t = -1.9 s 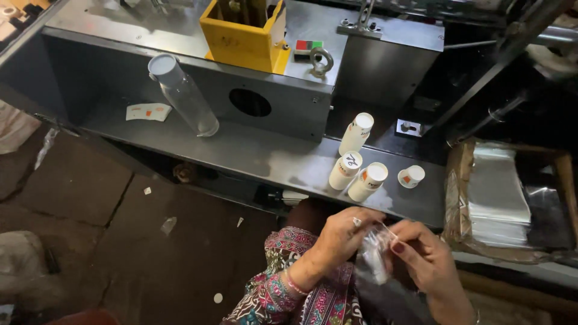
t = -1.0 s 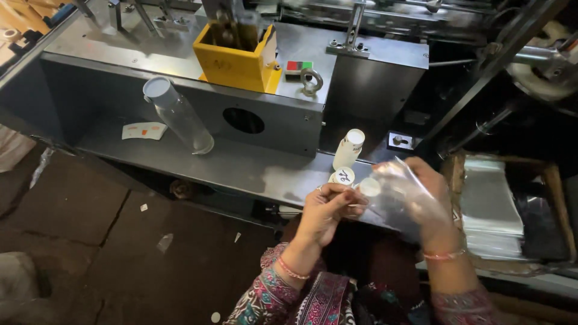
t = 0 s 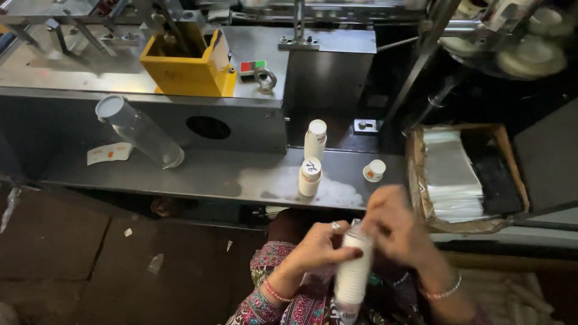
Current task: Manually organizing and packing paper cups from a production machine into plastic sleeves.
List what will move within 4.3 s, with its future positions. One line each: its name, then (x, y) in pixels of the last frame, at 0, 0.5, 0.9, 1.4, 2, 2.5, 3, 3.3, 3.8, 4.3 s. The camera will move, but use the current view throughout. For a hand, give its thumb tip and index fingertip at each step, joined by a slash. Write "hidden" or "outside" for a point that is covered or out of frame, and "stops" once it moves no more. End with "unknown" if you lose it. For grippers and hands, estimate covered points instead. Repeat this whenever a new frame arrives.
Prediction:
clear plastic sleeve: (352, 271) (498, 309) (459, 274) (407, 228) (339, 251) (342, 251) (344, 249) (353, 260) (364, 231) (348, 200)
stack of white paper cups: (353, 269) (498, 309) hidden hidden hidden hidden hidden hidden hidden hidden
stack of white paper cups: (315, 140) (315, 140) (315, 140) (315, 140) (312, 145) (330, 188) (328, 187) (328, 187) (328, 187) (332, 213)
clear plastic sleeve: hidden hidden hidden (407, 228) (338, 251) (341, 251) (344, 249) (353, 260) (364, 231) (348, 200)
left hand: (357, 253)/(357, 240) (347, 225)/(348, 224) (341, 227)/(342, 226) (368, 219)/(368, 211) (333, 235)/(333, 231) (332, 242)/(337, 238) (334, 234)/(339, 216) (337, 237)/(340, 240) (328, 218)/(330, 214) (314, 217)/(316, 214)
right hand: (368, 222)/(371, 215) (474, 230)/(474, 228) (437, 183)/(435, 180) (417, 229)/(409, 220) (318, 145)/(318, 134) (335, 194)/(339, 174) (353, 242)/(351, 238) (355, 234)/(355, 234) (352, 200)/(352, 201) (338, 202)/(336, 196)

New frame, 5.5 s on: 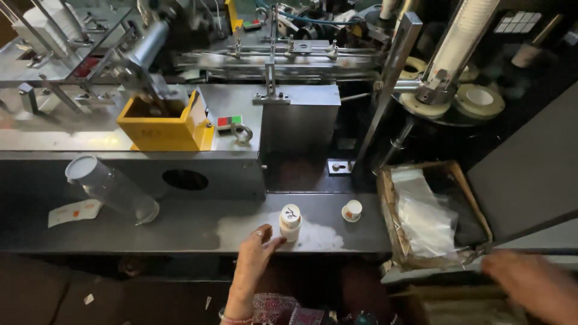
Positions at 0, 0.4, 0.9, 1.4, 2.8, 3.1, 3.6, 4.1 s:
tall stack of printed paper cups: (462, 32) (484, 12) (489, 34) (495, 59) (380, 198) (347, 223) (335, 217) (339, 215)
left hand: (283, 238)/(274, 229) (300, 240)/(291, 221) (293, 241)/(285, 228) (277, 237)/(272, 225) (356, 229)/(351, 217) (323, 252)/(311, 239) (306, 248)/(304, 254) (315, 243)/(316, 254)
right hand: (498, 273)/(486, 262) (482, 35)/(503, 23) unknown

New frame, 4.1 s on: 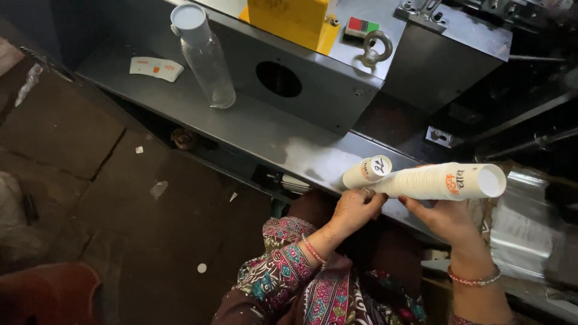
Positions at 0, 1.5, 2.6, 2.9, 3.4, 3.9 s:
tall stack of printed paper cups: (435, 181) (397, 185) (395, 176) stops
left hand: (385, 196)/(378, 207) (379, 197)/(373, 203) (398, 232)/(398, 233) (405, 271)/(415, 277) (412, 306)/(430, 293) (422, 306)/(433, 299)
right hand: (400, 200)/(411, 175) (401, 206)/(420, 181) (448, 176)/(455, 158) (343, 273)/(344, 257) (405, 211)/(399, 206) (472, 130)/(471, 133)

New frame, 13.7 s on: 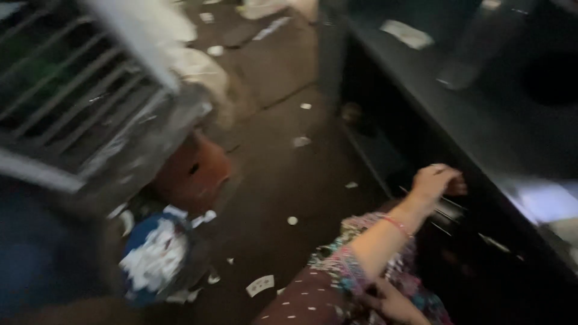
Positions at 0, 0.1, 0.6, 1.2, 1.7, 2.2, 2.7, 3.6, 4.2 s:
left hand: (456, 174)/(458, 178) (458, 214)/(457, 216) (431, 278)/(425, 280) (424, 269)/(419, 274) (421, 278)/(417, 277) outside/(449, 322) (426, 290)/(443, 282) (419, 245)/(422, 234) (440, 230)/(451, 219)
right hand: (361, 307)/(353, 304) (373, 298)/(365, 296) (402, 284)/(401, 278) (394, 282)/(393, 279) (391, 275)/(394, 265) (398, 291)/(405, 281) (394, 286)/(395, 277) (408, 244)/(406, 213) (421, 218)/(419, 212)

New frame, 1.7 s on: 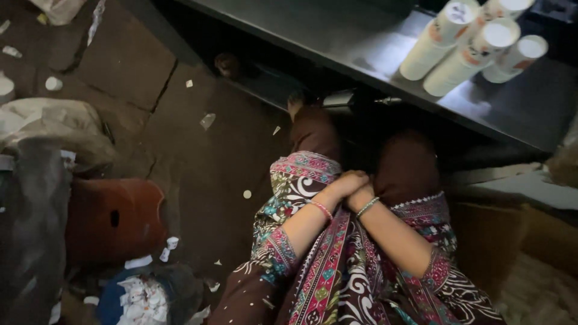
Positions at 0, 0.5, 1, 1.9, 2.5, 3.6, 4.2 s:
left hand: (362, 173)/(360, 173) (374, 221)/(388, 204) (358, 193)/(368, 174) (341, 151)/(339, 139) (348, 127)/(350, 112) (348, 128)/(352, 109) (353, 129)/(367, 125)
right hand: (337, 191)/(336, 180) (349, 199)/(351, 185) (344, 198)/(342, 188) (326, 162)/(308, 138) (323, 132)/(319, 126) (334, 124)/(333, 109) (353, 122)/(344, 127)

